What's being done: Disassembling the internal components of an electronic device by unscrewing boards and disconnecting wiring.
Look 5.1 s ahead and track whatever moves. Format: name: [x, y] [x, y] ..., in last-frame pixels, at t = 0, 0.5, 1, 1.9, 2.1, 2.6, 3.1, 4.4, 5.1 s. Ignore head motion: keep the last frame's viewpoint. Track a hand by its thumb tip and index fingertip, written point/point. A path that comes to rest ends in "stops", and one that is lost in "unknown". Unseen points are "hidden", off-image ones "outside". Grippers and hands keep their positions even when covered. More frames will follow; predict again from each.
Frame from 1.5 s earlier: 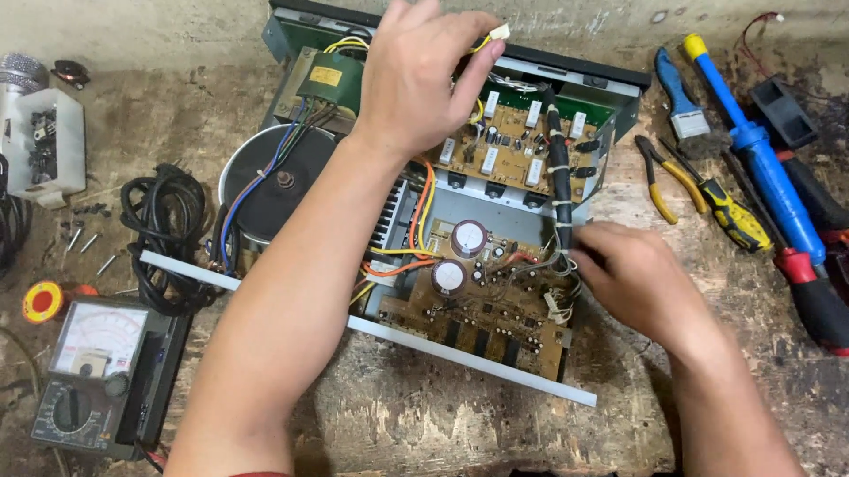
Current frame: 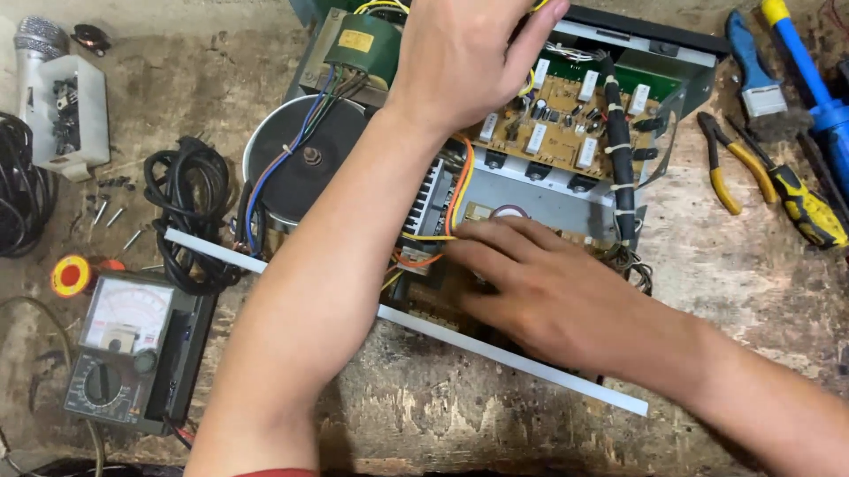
black-wrapped wire harness: [624, 196] [624, 196] [624, 196] [601, 180] [635, 155] [715, 93] [628, 180] [713, 163] [662, 176]
right hand: [488, 312]/[461, 302] [474, 299]/[463, 298] [552, 269]/[539, 251] [604, 260]/[609, 200] [668, 235]/[655, 170] outside outside/[844, 112] [740, 204]/[728, 164] [719, 186]/[734, 155]

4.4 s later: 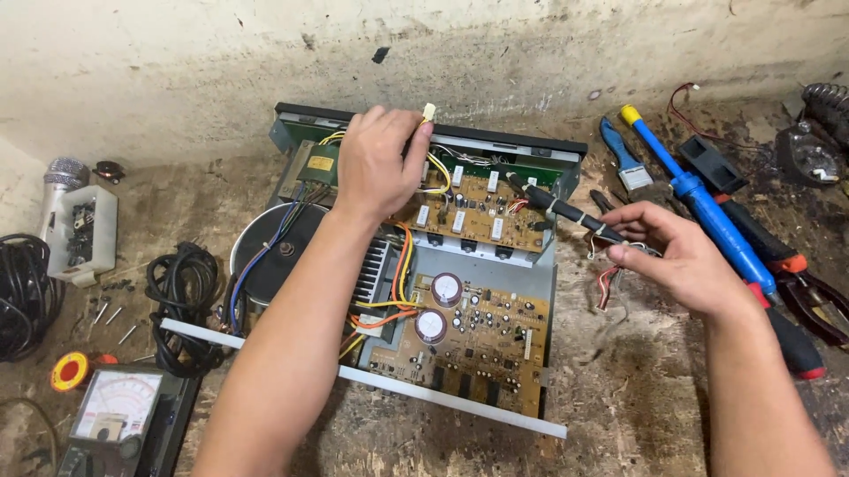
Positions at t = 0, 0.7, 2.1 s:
yellow wires with white connector: [424, 123] [427, 118] [487, 163]
black-wrapped wire harness: [590, 224] [570, 237] [570, 237]
left hand: [430, 125]/[427, 122] [427, 125]/[429, 125] [480, 164]/[503, 154]
right hand: [614, 252]/[603, 224] [612, 240]/[620, 216] [594, 212]/[611, 216]

